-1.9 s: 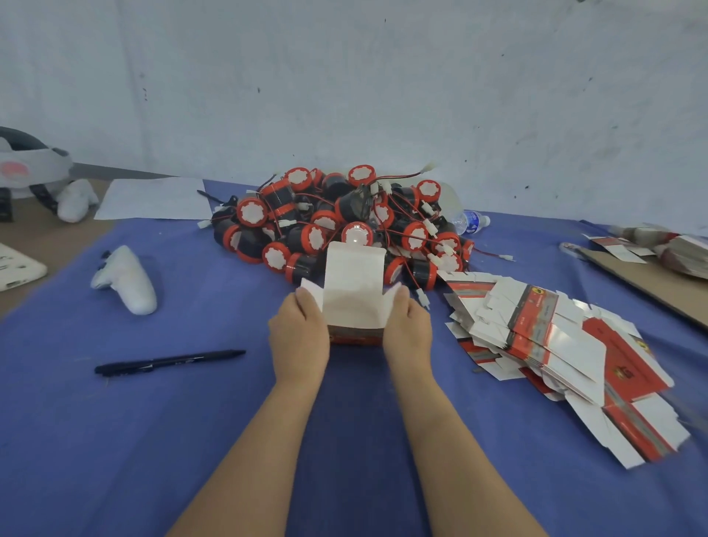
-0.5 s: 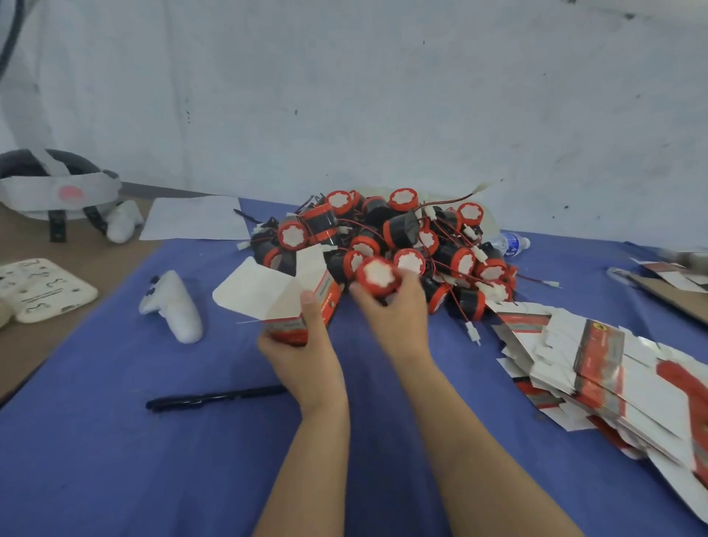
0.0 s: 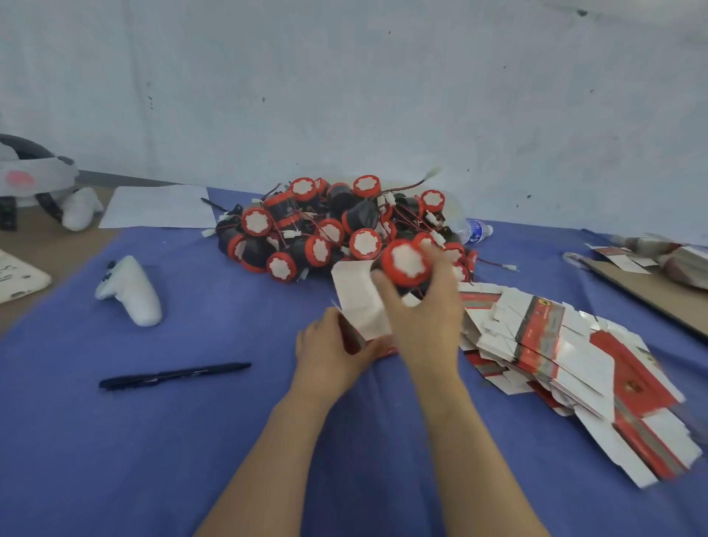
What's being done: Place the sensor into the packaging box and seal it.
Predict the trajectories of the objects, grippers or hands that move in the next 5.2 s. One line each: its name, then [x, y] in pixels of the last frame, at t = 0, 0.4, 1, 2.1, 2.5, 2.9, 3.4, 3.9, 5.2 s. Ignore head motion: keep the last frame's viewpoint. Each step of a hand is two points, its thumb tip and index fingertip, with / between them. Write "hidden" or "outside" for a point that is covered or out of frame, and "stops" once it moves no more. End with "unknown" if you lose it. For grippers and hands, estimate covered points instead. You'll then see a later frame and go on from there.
red and black wired sensor: [405, 266] [373, 313] [358, 328] [351, 333] [350, 334] [349, 331] [350, 331] [356, 333] [360, 332]
left hand: [392, 338]/[355, 332] [378, 345]/[353, 327] [371, 334]/[352, 319] [365, 326]/[341, 320] [365, 326]/[338, 320] [367, 319]/[336, 324] [368, 315]/[329, 325] [355, 322]/[334, 324] [360, 326]/[342, 320]
right hand: [371, 271]/[411, 242] [347, 307]/[383, 304] [374, 300]/[376, 323] [397, 296]/[380, 285] [408, 316]/[386, 312] [392, 321]/[377, 321] [379, 304]/[387, 285] [379, 311]/[374, 308] [376, 326]/[376, 322]

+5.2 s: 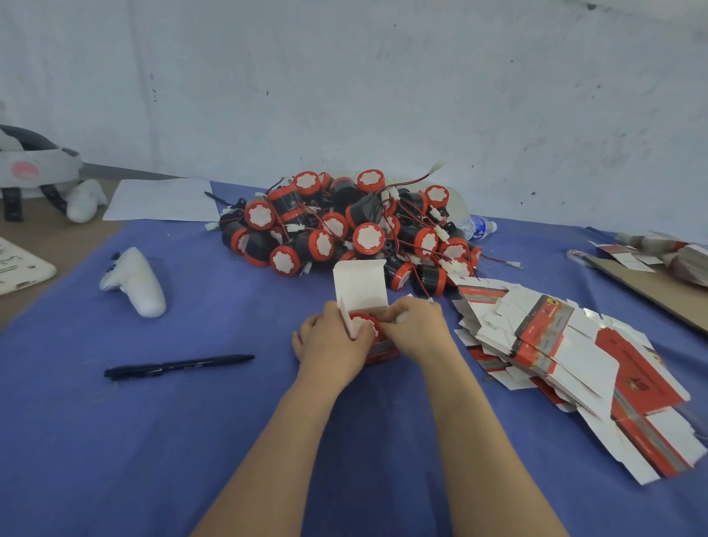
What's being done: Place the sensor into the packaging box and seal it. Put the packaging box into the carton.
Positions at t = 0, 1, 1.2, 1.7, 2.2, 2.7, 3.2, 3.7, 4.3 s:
red and white packaging box: [367, 328] [362, 321] [362, 331] [366, 329] [361, 325] [525, 278] hidden hidden hidden
red and white packaging box: [548, 338] [548, 338] [548, 338] [548, 338] [548, 338] [548, 338] [548, 338] [556, 334] [557, 315]
left hand: [364, 320]/[346, 314] [337, 310]/[341, 270] [323, 311]/[347, 308] [357, 316]/[363, 299] [347, 311]/[327, 285] [496, 260]/[483, 232] unknown
right hand: [380, 321]/[380, 316] [380, 320]/[397, 264] [372, 331]/[354, 306] [372, 314]/[366, 301] [381, 321]/[364, 309] [570, 282]/[570, 253] unknown

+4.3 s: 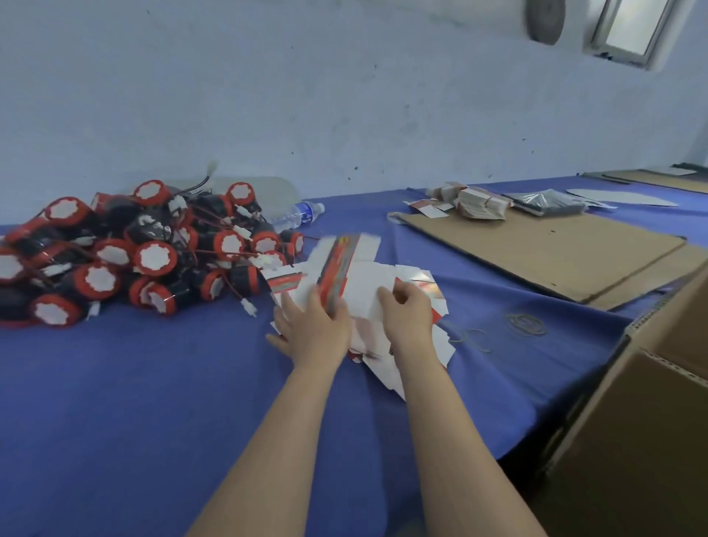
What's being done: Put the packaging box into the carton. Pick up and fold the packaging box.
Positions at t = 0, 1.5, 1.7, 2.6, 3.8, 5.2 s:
red and white packaging box: [348, 282] [83, 323] [85, 326] [126, 322] [166, 344] [177, 334]
left hand: [332, 295]/[308, 279] [22, 315]/outside [30, 317]/[1, 349] [38, 317]/[48, 285] [113, 342]/[128, 303] [125, 328]/[117, 297]
right hand: [384, 291]/[382, 300] [128, 331]/[126, 279] [117, 333]/[133, 286] [134, 306]/[133, 268] [170, 283]/[145, 316] [168, 340]/[178, 297]

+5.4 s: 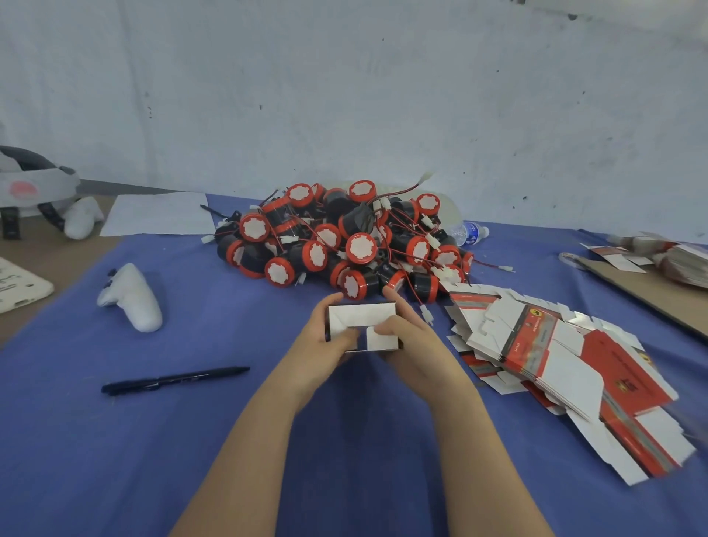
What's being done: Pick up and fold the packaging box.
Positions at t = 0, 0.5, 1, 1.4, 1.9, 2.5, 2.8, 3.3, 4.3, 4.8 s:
red and white packaging box: [363, 327] [328, 308] [361, 312] [366, 309] [340, 311] [343, 306] [335, 296] [328, 305] [358, 322] [355, 317]
left hand: [357, 323]/[347, 290] [323, 311]/[303, 272] [337, 313]/[360, 266] [387, 319]/[383, 313] [331, 310]/[307, 271] [321, 283]/[329, 276] [327, 294]/[297, 264] [285, 281]/[321, 284] [344, 310]/[353, 287] [338, 307]/[347, 294]
right hand: [373, 328]/[375, 289] [355, 315]/[354, 280] [367, 316]/[368, 286] [376, 320]/[370, 295] [349, 311]/[361, 275] [366, 295]/[360, 282] [359, 296]/[344, 294] [344, 309]/[329, 298] [351, 321]/[357, 306] [352, 302]/[359, 287]

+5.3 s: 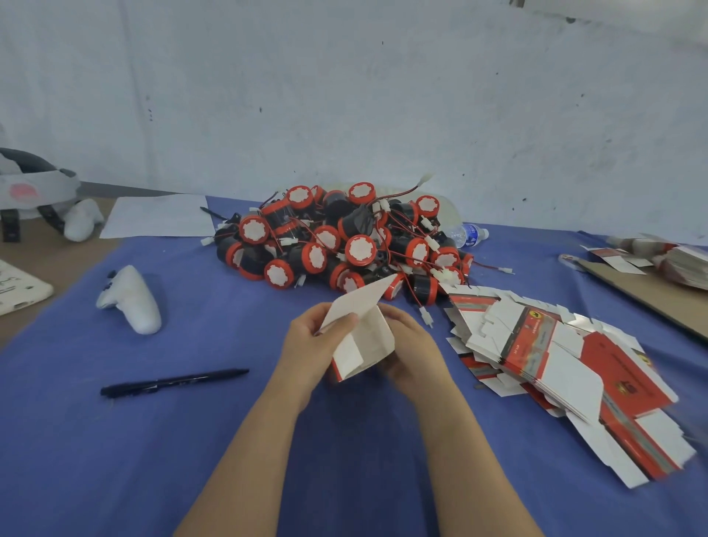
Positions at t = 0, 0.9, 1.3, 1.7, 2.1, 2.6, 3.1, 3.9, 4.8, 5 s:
red and white packaging box: [361, 337] [349, 317] [329, 323] [334, 323] [337, 324] [326, 321] [347, 320] [358, 328] [287, 275] [293, 278]
left hand: [355, 313]/[359, 306] [325, 276]/[326, 287] [317, 280]/[321, 293] [316, 278]/[332, 287] [307, 277]/[348, 281] [298, 282]/[290, 297] [316, 277]/[348, 279] [309, 306]/[327, 328] [279, 264]/[260, 265] [282, 272]/[267, 267]
right hand: [371, 320]/[365, 313] [395, 300]/[389, 286] [349, 292]/[325, 311] [376, 295]/[355, 306] [349, 302]/[349, 347] [329, 308]/[344, 281] [368, 323]/[354, 330] [398, 322]/[395, 318] [351, 269]/[366, 230] [361, 264]/[377, 238]

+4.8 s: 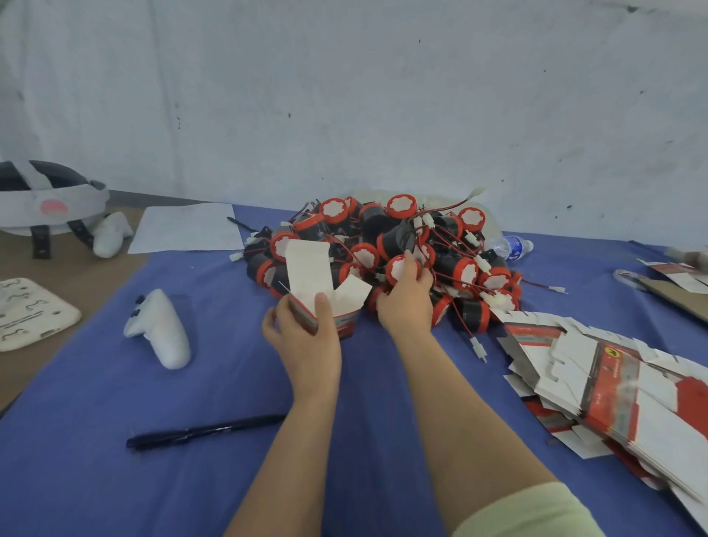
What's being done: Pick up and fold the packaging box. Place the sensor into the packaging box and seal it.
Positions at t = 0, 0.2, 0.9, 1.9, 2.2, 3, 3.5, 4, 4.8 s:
red and white packaging box: [325, 303] [332, 306] [304, 296] [370, 360] [381, 367] [394, 377] stops
red and black wired sensor: [400, 270] [402, 274] [371, 308] [393, 373] [404, 382] [396, 401] [397, 404] [397, 406] [399, 410]
left hand: [318, 293]/[295, 290] [321, 300]/[303, 292] [286, 301]/[276, 293] [340, 341]/[364, 353] [348, 343]/[373, 360] [378, 362]/[366, 357] [380, 363]/[372, 362] [379, 362]/[365, 353] [381, 363]/[367, 354]
right hand: [392, 293]/[409, 249] [404, 287]/[421, 258] [349, 317]/[367, 281] [363, 370]/[384, 323] [376, 369]/[386, 336] [445, 383]/[444, 363] [395, 360]/[397, 363] [451, 311]/[428, 328] [406, 351]/[385, 343]

